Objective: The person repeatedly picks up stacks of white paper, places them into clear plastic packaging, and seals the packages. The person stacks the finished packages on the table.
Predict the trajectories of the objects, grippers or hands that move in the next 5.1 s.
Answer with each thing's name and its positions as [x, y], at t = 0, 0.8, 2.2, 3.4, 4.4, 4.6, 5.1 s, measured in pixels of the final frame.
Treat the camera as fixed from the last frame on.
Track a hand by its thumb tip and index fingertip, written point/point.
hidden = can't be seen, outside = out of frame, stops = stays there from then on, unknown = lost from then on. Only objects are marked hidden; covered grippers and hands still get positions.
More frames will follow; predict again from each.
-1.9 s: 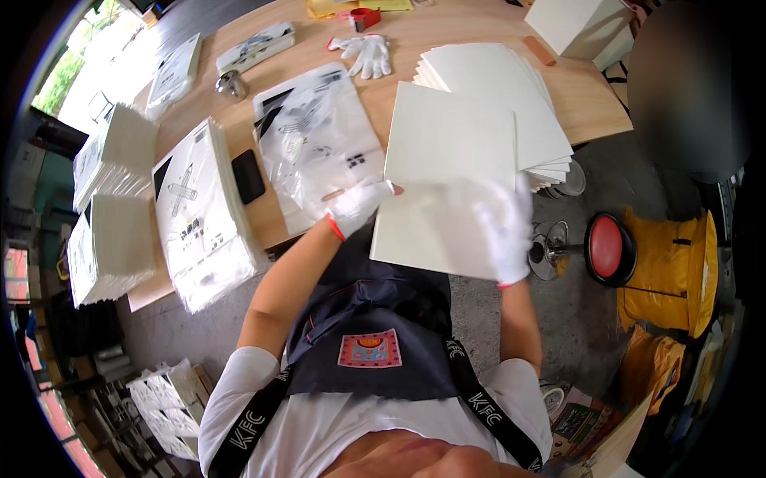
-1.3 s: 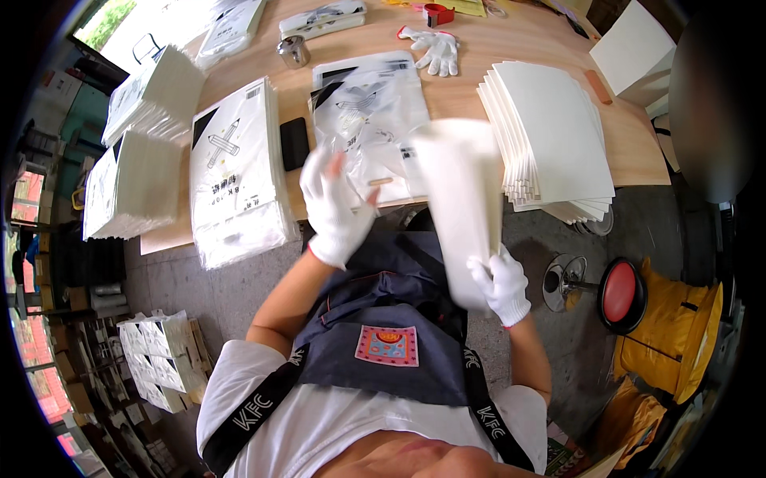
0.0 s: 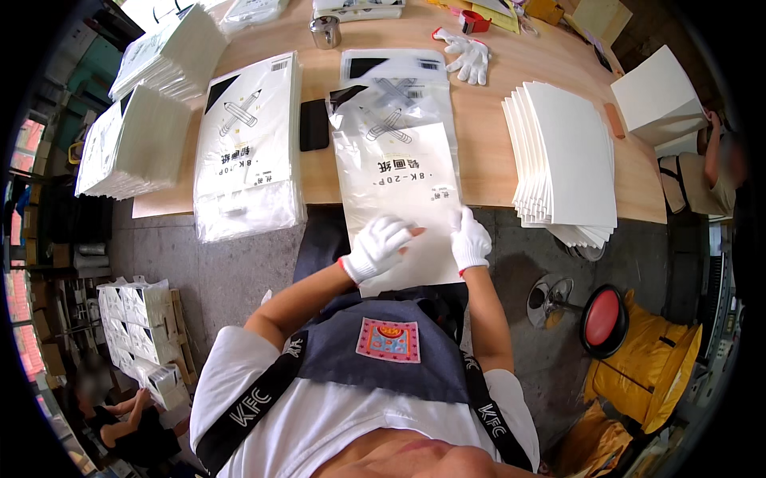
stack of white paper: [401, 209] [394, 200] [247, 134] stops
clear printed plastic bag: [393, 161] [394, 200] [247, 141] stops
stack of white paper: [571, 152] [571, 152] [571, 152] [571, 152] [571, 152] [572, 158] [506, 206]
clear printed plastic bag: [395, 72] [395, 72] [395, 72] [412, 121] [406, 136] [406, 148] [383, 145]
left hand: [402, 235]/[411, 231] [362, 295]/[363, 290] [202, 233]/[202, 228] [390, 106]/[396, 92] [414, 182]/[422, 149] [473, 225]/[482, 204] [466, 202]/[468, 203]
right hand: [452, 218]/[464, 215] [422, 295]/[430, 294] [291, 224]/[294, 227] [410, 163]/[413, 173] [528, 220]/[543, 204] [554, 223]/[564, 206] [551, 242]/[564, 232]

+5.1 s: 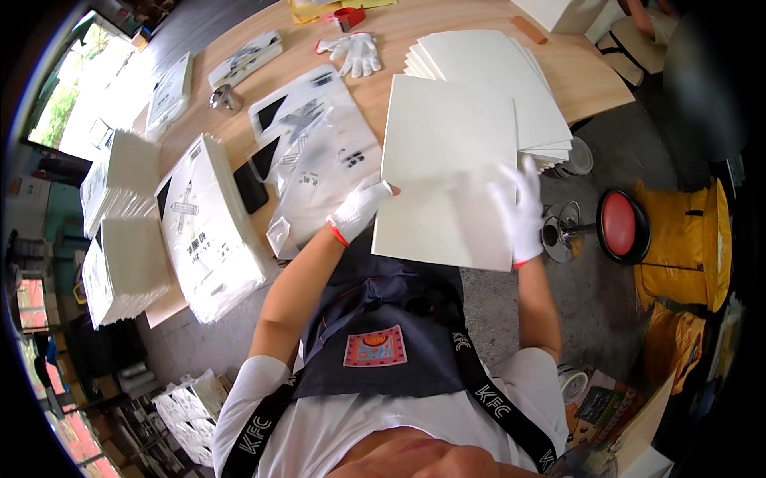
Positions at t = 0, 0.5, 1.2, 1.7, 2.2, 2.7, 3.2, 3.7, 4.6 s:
stack of white paper: [449, 171] [427, 192] [370, 218] [347, 193] [347, 230] [334, 216] [329, 182] [321, 182] [202, 218]
clear printed plastic bag: [314, 173] [314, 173] [340, 172] [336, 173] [343, 204] [340, 215] [336, 191] [329, 189] [205, 224]
left hand: [395, 190]/[402, 189] [354, 267]/[337, 236] [367, 277]/[377, 273] [361, 219]/[363, 214] [309, 290]/[307, 289] [322, 297]/[313, 296] [302, 266]/[305, 264] [278, 243]/[277, 242] [320, 262]/[320, 258]
right hand: [499, 184]/[508, 166] [438, 227]/[435, 217] [398, 213]/[390, 211] [359, 236]/[354, 216] [406, 253]/[417, 248] [406, 268]/[417, 269] [407, 222]/[412, 219] [390, 218]/[381, 221] [346, 280]/[358, 274]

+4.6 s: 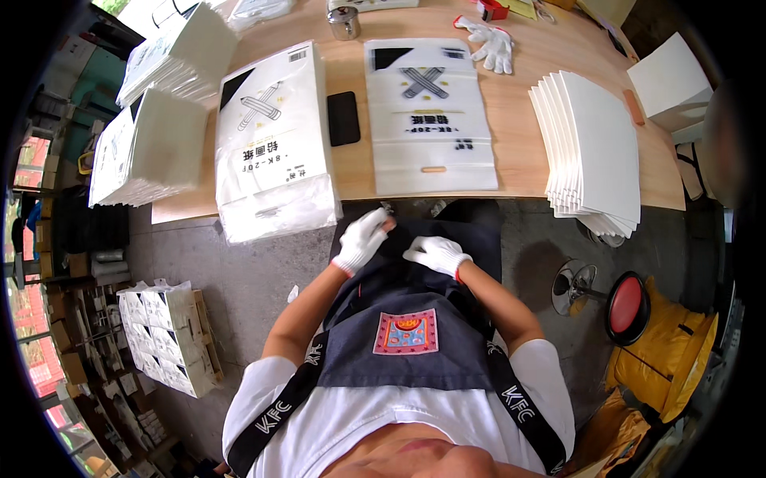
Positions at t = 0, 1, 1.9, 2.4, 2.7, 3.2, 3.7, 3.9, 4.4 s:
stack of white paper: [600, 143] [600, 143] [600, 143] [602, 156] [556, 195] [540, 209] [464, 216] [472, 218] [484, 195]
clear printed plastic bag: [429, 114] [426, 119] [432, 134] [427, 132] [427, 132] [427, 132] [419, 153] [441, 150] [469, 128]
left hand: [383, 226]/[384, 223] [401, 100]/[402, 99] [448, 149]/[458, 117] [547, 194]/[545, 195] [511, 192]/[511, 190] [468, 239]/[473, 198] [449, 245]/[458, 241] [433, 250]/[445, 251] [454, 230]/[475, 227]
right hand: [405, 255]/[414, 253] [451, 176]/[451, 185] [521, 198]/[529, 187] [581, 203]/[586, 200] [565, 235]/[574, 218] [534, 251]/[535, 241] [489, 235]/[491, 228] [491, 214]/[483, 212] [506, 189]/[498, 183]

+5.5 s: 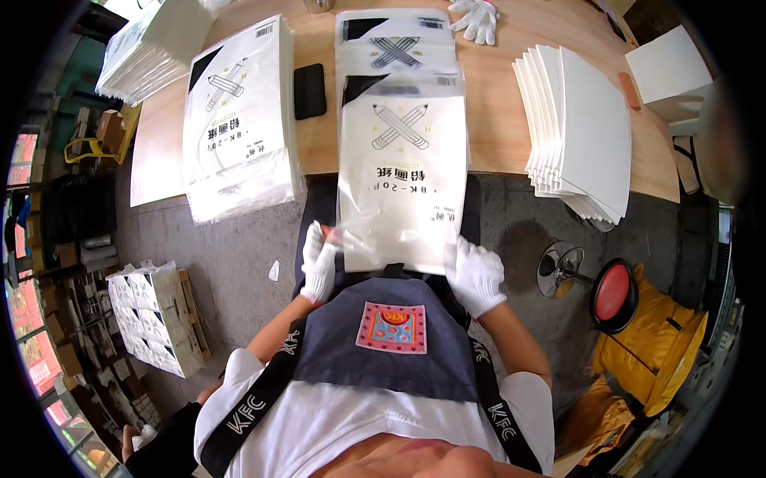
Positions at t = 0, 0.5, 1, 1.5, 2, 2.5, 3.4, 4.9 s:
stack of white paper: [402, 182] [407, 134] [402, 121] [223, 86] [234, 107] stops
clear printed plastic bag: [402, 161] [408, 141] [402, 134] [225, 98] [234, 115] stops
stack of white paper: [595, 129] [595, 129] [595, 129] [595, 129] [595, 129] [595, 129] [595, 129] [525, 171]
clear printed plastic bag: [395, 48] [395, 48] [395, 48] [395, 48] [395, 48] [402, 80] [406, 86] [412, 105]
left hand: [331, 236]/[330, 233] [347, 214]/[338, 211] [345, 187]/[349, 187] [164, 179]/[168, 175] [274, 217]/[278, 218] [404, 137]/[401, 137] [416, 95]/[432, 85] [485, 254]/[501, 200]
right hand: [449, 250]/[461, 247] [466, 222]/[472, 232] [451, 192]/[445, 193] [279, 135]/[290, 149] [332, 222]/[337, 227] [402, 222]/[399, 225] [387, 120]/[394, 122] [505, 205]/[511, 195]

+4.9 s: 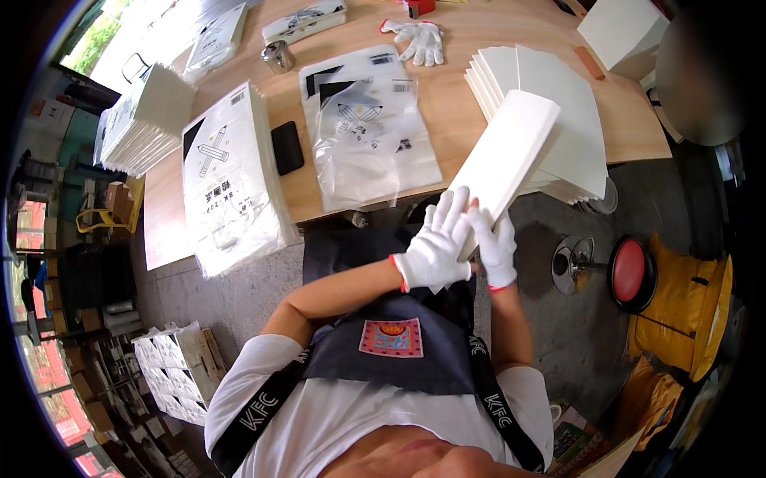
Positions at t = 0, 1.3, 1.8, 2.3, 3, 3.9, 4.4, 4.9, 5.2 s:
stack of white paper: [497, 173] [400, 192] [412, 170] [389, 206] [375, 209] [263, 149] [221, 166] stops
clear printed plastic bag: [369, 141] [363, 131] [388, 150] [376, 161] [376, 209] [268, 160] [226, 176] stops
clear printed plastic bag: [353, 67] [353, 67] [353, 67] [353, 67] [353, 67] [353, 67] [353, 67] [353, 67] [361, 122]
left hand: [467, 262]/[467, 207] [393, 194]/[401, 189] [453, 215]/[462, 212] [391, 251]/[402, 240] [358, 300]/[352, 299] [229, 237]/[234, 233] [201, 243]/[208, 243] [302, 254]/[303, 249] [376, 179]/[369, 172]
right hand: [474, 210]/[481, 199] [417, 191]/[403, 185] [402, 193]/[403, 180] [446, 214]/[456, 207] [421, 299]/[426, 295] [331, 198]/[323, 200] [267, 184]/[270, 200] [339, 261]/[337, 263] [391, 245]/[385, 246]

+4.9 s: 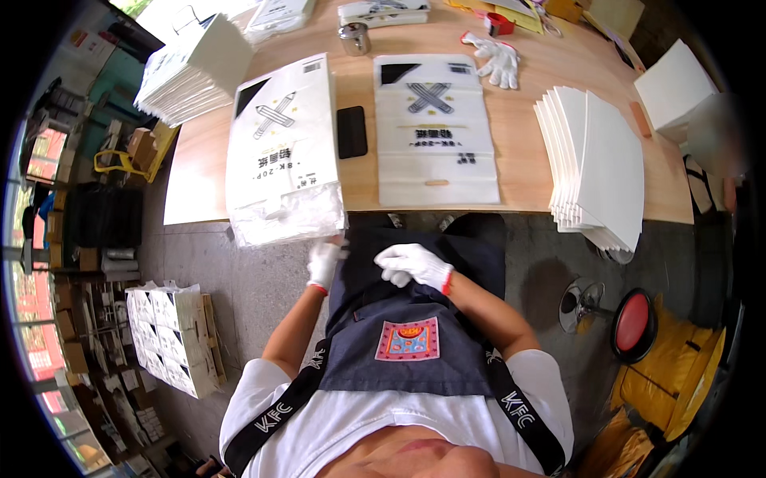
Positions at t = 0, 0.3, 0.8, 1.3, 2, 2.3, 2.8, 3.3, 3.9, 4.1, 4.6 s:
stack of white paper: [613, 165] [613, 165] [613, 165] [613, 165] [612, 171] [602, 181] [554, 208] [474, 237] [457, 219] [482, 224] [468, 200]
clear printed plastic bag: [434, 127] [435, 126] [443, 127] [441, 135] [447, 148] [447, 148] [447, 148] [439, 143] [438, 152] [461, 156] [446, 156]
left hand: [337, 245]/[337, 240] [432, 186]/[427, 178] [434, 149]/[438, 148] [451, 147]/[467, 132] [505, 208]/[517, 187] [536, 196]/[538, 201] [527, 266]/[533, 220] [431, 174]/[433, 156] [460, 244]/[472, 245] [421, 243]/[425, 240] [466, 215]/[478, 210]
right hand: [384, 261]/[379, 262] [438, 255]/[430, 254] [445, 151]/[437, 156] [431, 166]/[433, 160] [571, 198]/[585, 199] [568, 224]/[567, 213] [542, 239]/[548, 218] [506, 294]/[515, 288] [474, 222]/[463, 219] [506, 220]/[489, 212] [448, 233]/[458, 219]

